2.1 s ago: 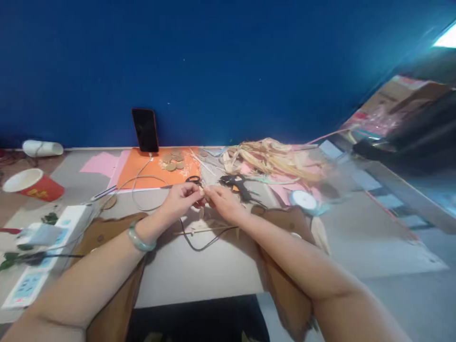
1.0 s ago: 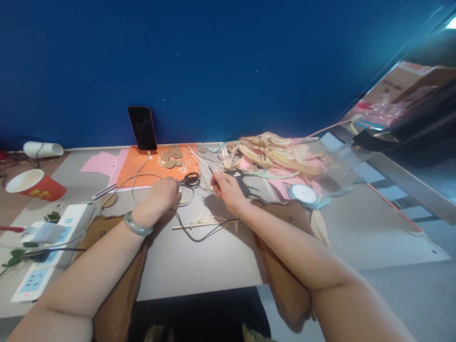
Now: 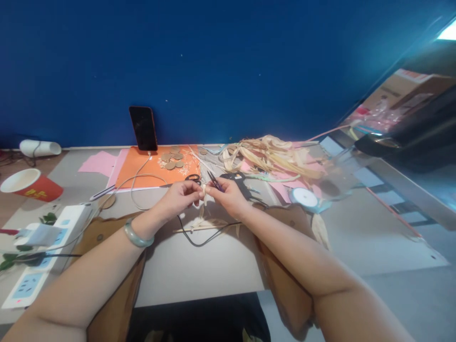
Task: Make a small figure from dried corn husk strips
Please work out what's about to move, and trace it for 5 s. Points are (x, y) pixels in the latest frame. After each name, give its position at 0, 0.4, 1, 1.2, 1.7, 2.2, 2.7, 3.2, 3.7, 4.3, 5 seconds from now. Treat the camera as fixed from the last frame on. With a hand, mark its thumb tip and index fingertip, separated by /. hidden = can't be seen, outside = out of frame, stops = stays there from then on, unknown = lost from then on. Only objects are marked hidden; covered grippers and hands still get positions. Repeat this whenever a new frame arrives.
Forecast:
small black thread snips: (214, 181) (206, 184) (203, 188) (203, 188) (204, 187) (204, 183) (204, 183) (204, 184) (203, 184) (203, 184) (212, 184)
small corn husk piece: (204, 192) (204, 191) (201, 191) (201, 191) (202, 191) (196, 179) (196, 180) (196, 180) (197, 180) (197, 180) (202, 189)
left hand: (208, 194)/(201, 195) (207, 191)/(200, 192) (206, 188)/(200, 191) (206, 189)/(200, 191) (207, 189)/(201, 191) (192, 175)/(190, 178) (195, 176)/(191, 180) (194, 177)/(191, 179) (195, 176)/(192, 180) (195, 177)/(192, 181) (207, 193)/(203, 191)
right hand: (205, 187)/(208, 191) (208, 183)/(211, 196) (206, 183)/(212, 200) (207, 183)/(211, 200) (206, 183)/(212, 200) (209, 180)/(208, 197) (208, 181)/(208, 198) (207, 182)/(208, 198) (207, 182)/(207, 199) (206, 181)/(208, 199) (202, 190)/(207, 192)

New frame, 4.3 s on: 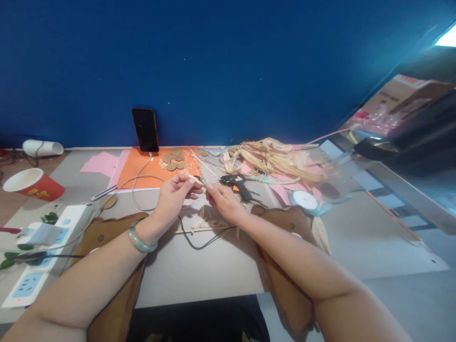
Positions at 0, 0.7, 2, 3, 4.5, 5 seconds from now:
small corn husk piece: (198, 181) (203, 191) (195, 180) (196, 180) (203, 193) (202, 193)
left hand: (196, 178)/(193, 182) (208, 194)/(204, 193) (197, 180)/(194, 184) (198, 180)/(194, 185) (209, 190)/(206, 197) (210, 192)/(205, 197)
right hand: (207, 183)/(209, 200) (203, 191)/(208, 194) (211, 181)/(206, 197) (207, 184)/(207, 199) stops

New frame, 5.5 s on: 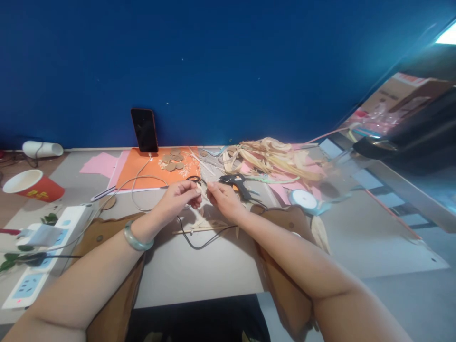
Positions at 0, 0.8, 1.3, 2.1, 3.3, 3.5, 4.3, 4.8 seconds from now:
small corn husk piece: hidden hidden (199, 187) (204, 190) (201, 192) (202, 192) (194, 181) (192, 181)
left hand: (203, 188)/(198, 197) (179, 193)/(179, 195) (197, 189)/(194, 192) (206, 192)/(200, 195) (207, 190)/(202, 195) (207, 189)/(202, 194) (196, 179)/(191, 183) (198, 182)/(194, 185)

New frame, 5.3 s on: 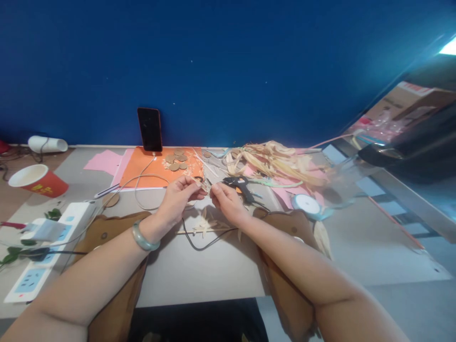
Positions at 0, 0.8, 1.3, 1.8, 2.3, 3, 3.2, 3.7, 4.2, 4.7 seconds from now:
small corn husk piece: (200, 183) (203, 188) (197, 180) (199, 182) (199, 182) (200, 184) (200, 184) (201, 184) (205, 191) (204, 193)
left hand: (203, 183)/(198, 187) (211, 191)/(204, 188) (202, 184)/(198, 184) (202, 183)/(196, 183) (201, 183)/(195, 183) (202, 183)/(195, 183) (201, 183)/(195, 183) (201, 182)/(199, 185) (211, 191)/(205, 194) (210, 191)/(205, 195)

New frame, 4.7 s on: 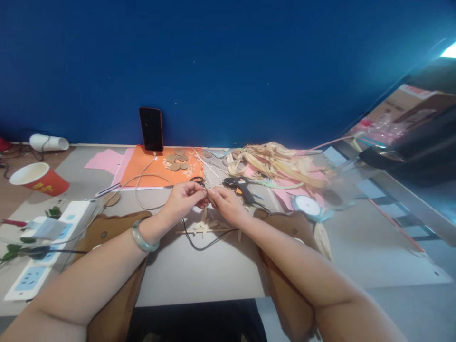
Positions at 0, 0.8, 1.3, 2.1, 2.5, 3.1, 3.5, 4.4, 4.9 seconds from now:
small black thread snips: (208, 191) (217, 180) (221, 178) (220, 182) (220, 184) (219, 187) (222, 181) (216, 187) (214, 189)
small corn husk piece: (205, 193) (207, 219) hidden hidden hidden hidden hidden hidden hidden
left hand: (211, 191)/(206, 195) (206, 214)/(206, 218) (180, 193)/(182, 194) (189, 196)/(190, 195) (186, 198)/(185, 201) (210, 198)/(205, 194) (203, 182)/(199, 185) stops
right hand: (209, 189)/(215, 204) (221, 177)/(217, 192) (224, 175)/(219, 188) (212, 184)/(217, 192) (211, 188)/(215, 191) (209, 189)/(213, 193) (213, 185)/(216, 190) (207, 193)/(212, 197) (207, 194)/(211, 198)

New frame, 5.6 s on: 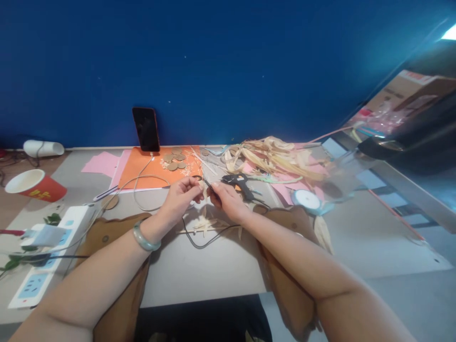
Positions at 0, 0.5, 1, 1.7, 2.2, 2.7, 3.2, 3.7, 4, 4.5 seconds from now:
small black thread snips: (208, 184) (215, 185) (218, 181) (206, 186) (206, 187) (215, 184) (217, 185) (210, 185) (205, 185) (206, 187)
small corn husk piece: (204, 189) (207, 193) (209, 193) (205, 188) (205, 191) (206, 192) (200, 185) (194, 179) (196, 181) (198, 183)
right hand: (212, 181)/(209, 197) (206, 190)/(211, 192) (212, 183)/(213, 188) (210, 185)/(212, 200) (210, 185)/(212, 200) (208, 187)/(210, 191) (207, 189)/(211, 192) (215, 181)/(209, 196) (210, 185)/(208, 199) (210, 185)/(209, 200)

